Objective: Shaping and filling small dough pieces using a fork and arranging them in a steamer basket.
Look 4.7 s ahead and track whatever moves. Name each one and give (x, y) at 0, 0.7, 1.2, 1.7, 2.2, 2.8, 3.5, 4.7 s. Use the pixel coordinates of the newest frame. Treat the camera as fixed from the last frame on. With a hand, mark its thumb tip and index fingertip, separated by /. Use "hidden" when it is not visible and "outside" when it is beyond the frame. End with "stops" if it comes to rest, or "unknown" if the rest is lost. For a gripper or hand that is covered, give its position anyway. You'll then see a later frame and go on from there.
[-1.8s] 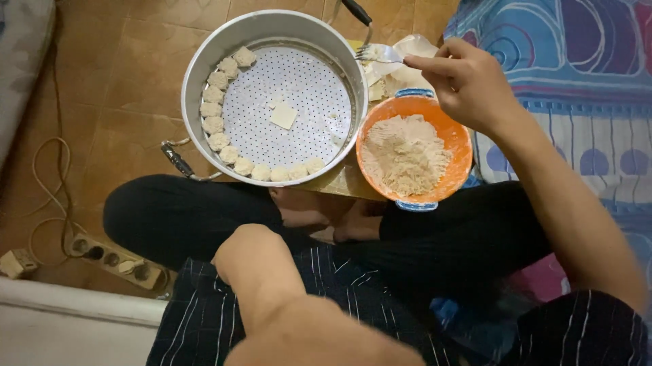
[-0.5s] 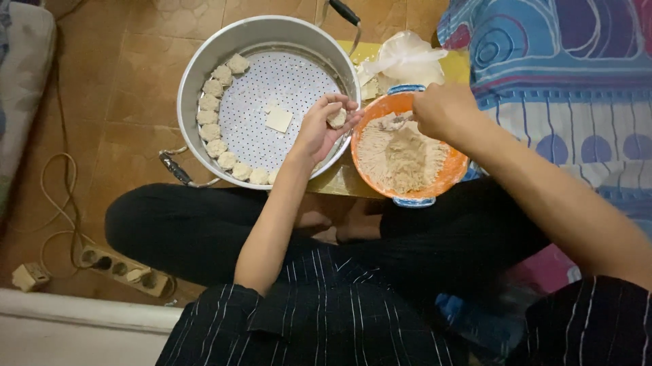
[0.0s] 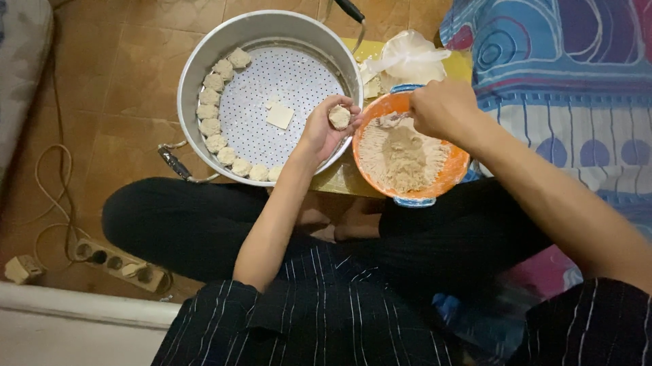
metal fork: (403, 116) (401, 118) (400, 118) (401, 108) (376, 98) (386, 92) (369, 98) (362, 96)
left hand: (342, 99)/(350, 102) (346, 100)/(354, 104) (348, 100)/(354, 104) (335, 91)/(349, 95) (333, 88)/(354, 86) (344, 103)/(356, 78) (293, 84)/(339, 101) (288, 85)/(350, 108)
right hand: (422, 112)/(427, 113) (412, 115)/(417, 119) (409, 118)/(414, 119) (421, 106)/(421, 105) (399, 104)/(391, 97) (409, 96)/(408, 85) (397, 97)/(381, 97) (401, 100)/(372, 92)

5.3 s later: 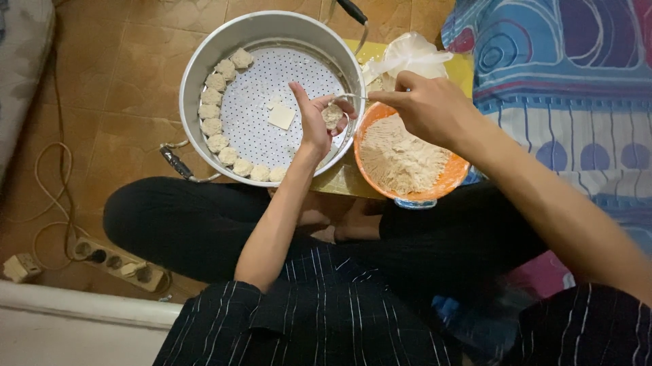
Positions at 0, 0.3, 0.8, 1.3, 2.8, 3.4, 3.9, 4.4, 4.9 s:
small filled dumpling: (332, 116) (332, 116) (322, 98) (327, 97) (325, 113) (327, 115) (327, 115) (327, 116) (315, 97)
left hand: (290, 85)/(351, 109) (287, 84)/(348, 108) (296, 76)/(326, 76) (321, 89)/(334, 61) (287, 76)/(338, 105) (284, 76)/(345, 105) (284, 74)/(348, 105) (287, 75)/(348, 108) (284, 70)/(324, 72)
right hand: (399, 102)/(371, 94) (395, 99)/(375, 105) (399, 99)/(378, 95) (406, 93)/(380, 88) (398, 100)/(368, 109) (397, 102)/(373, 106) (392, 104)/(369, 105) (393, 103)/(375, 107) (398, 105)/(372, 102)

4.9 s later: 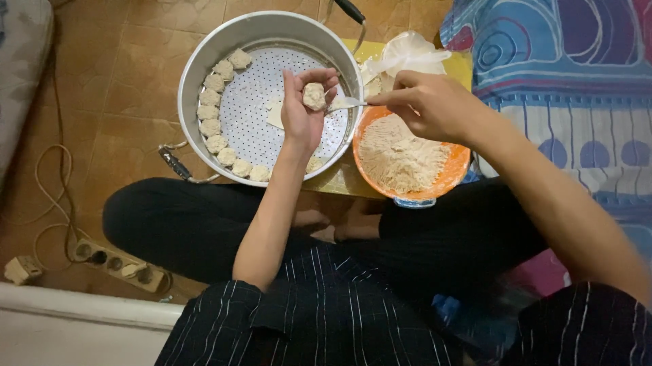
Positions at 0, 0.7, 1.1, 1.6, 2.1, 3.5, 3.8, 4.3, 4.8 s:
metal fork: (363, 103) (363, 95) (356, 92) (356, 92) (361, 93) (358, 92) (357, 91) (356, 91) (358, 85)
left hand: (283, 71)/(322, 72) (308, 78)/(326, 72) (306, 81)/(315, 78) (307, 80)/(319, 76) (310, 84)/(320, 78) (305, 77)/(317, 76) (304, 76)/(322, 74) (300, 75)/(320, 74) (298, 74)/(315, 68)
right hand: (396, 105)/(371, 102) (396, 99)/(374, 93) (402, 102)/(365, 94) (402, 99)/(366, 91) (405, 98)/(370, 92) (404, 104)/(367, 93) (404, 103)/(368, 93) (401, 105)/(363, 94) (403, 99)/(367, 86)

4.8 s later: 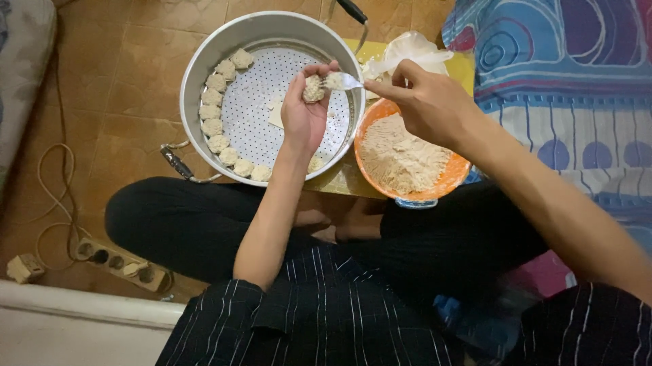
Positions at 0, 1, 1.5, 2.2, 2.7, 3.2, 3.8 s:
metal fork: (359, 84) (354, 89) (348, 100) (349, 99) (346, 100) (360, 87) (350, 90)
left hand: (299, 74)/(316, 68) (301, 78)/(309, 67) (298, 83)/(306, 73) (297, 81)/(302, 68) (295, 81)/(295, 66) (293, 73)/(310, 68) (295, 73)/(308, 69)
right hand: (404, 99)/(368, 85) (392, 100)/(365, 89) (396, 113)/(359, 101) (396, 108)/(360, 99) (394, 112)/(358, 100) (404, 96)/(371, 87) (394, 106)/(358, 91)

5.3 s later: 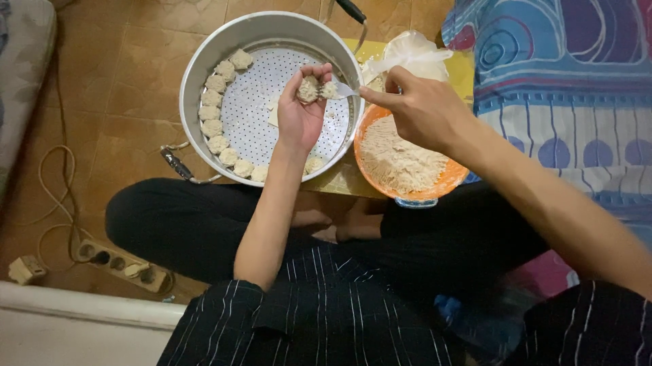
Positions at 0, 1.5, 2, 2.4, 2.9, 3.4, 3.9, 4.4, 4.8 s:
metal fork: (354, 93) (375, 67) (377, 67) (374, 70) (374, 68) (376, 68) (374, 70) (378, 75) (378, 76)
small filled dumpling: (308, 89) (266, 53) (257, 54) stops
left hand: (298, 75)/(311, 67) (270, 55)/(256, 44) (254, 31)/(258, 25) (268, 64)/(261, 54) (258, 55)/(251, 48) (254, 54)/(249, 46) (293, 76)/(285, 58) (290, 136)/(282, 121) (282, 131)/(277, 115)
right hand: (399, 103)/(364, 92) (411, 83)/(385, 71) (413, 82)/(387, 70) (408, 83)/(384, 73) (410, 83)/(385, 72) (409, 82)/(386, 71) (406, 83)/(384, 73) stops

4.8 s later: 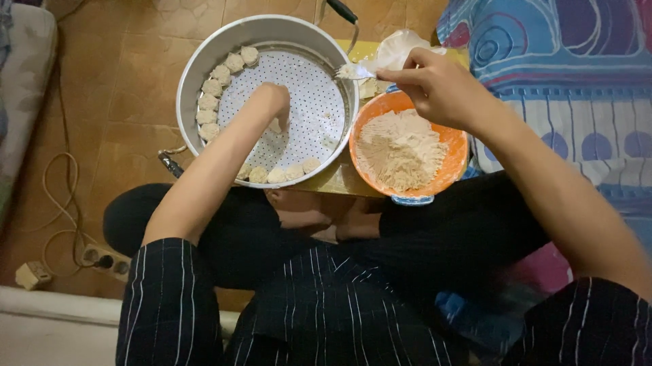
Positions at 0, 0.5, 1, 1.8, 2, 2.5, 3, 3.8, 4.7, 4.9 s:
metal fork: (371, 74) (374, 74) (377, 71) (423, 76) (417, 92) (413, 117) stops
square dough wrapper: (275, 124) (277, 122) (278, 120) (219, 41) (240, 71) (341, 108) (346, 114) (347, 111) (345, 114) (340, 105)
left hand: (281, 132)/(276, 115) (270, 116)/(270, 107) (275, 121)/(274, 108) (209, 22)/outside (237, 47)/(230, 30) (349, 114)/(357, 81) (355, 120)/(363, 88) (351, 119)/(360, 90) (346, 112)/(348, 92) (344, 97)/(352, 85)
right hand: (402, 85)/(380, 75) (408, 84)/(384, 75) (409, 83)/(387, 74) (436, 76)/(440, 68) (435, 91)/(443, 84) (434, 111)/(439, 110) (440, 111)/(446, 109) (433, 113)/(434, 113) stops

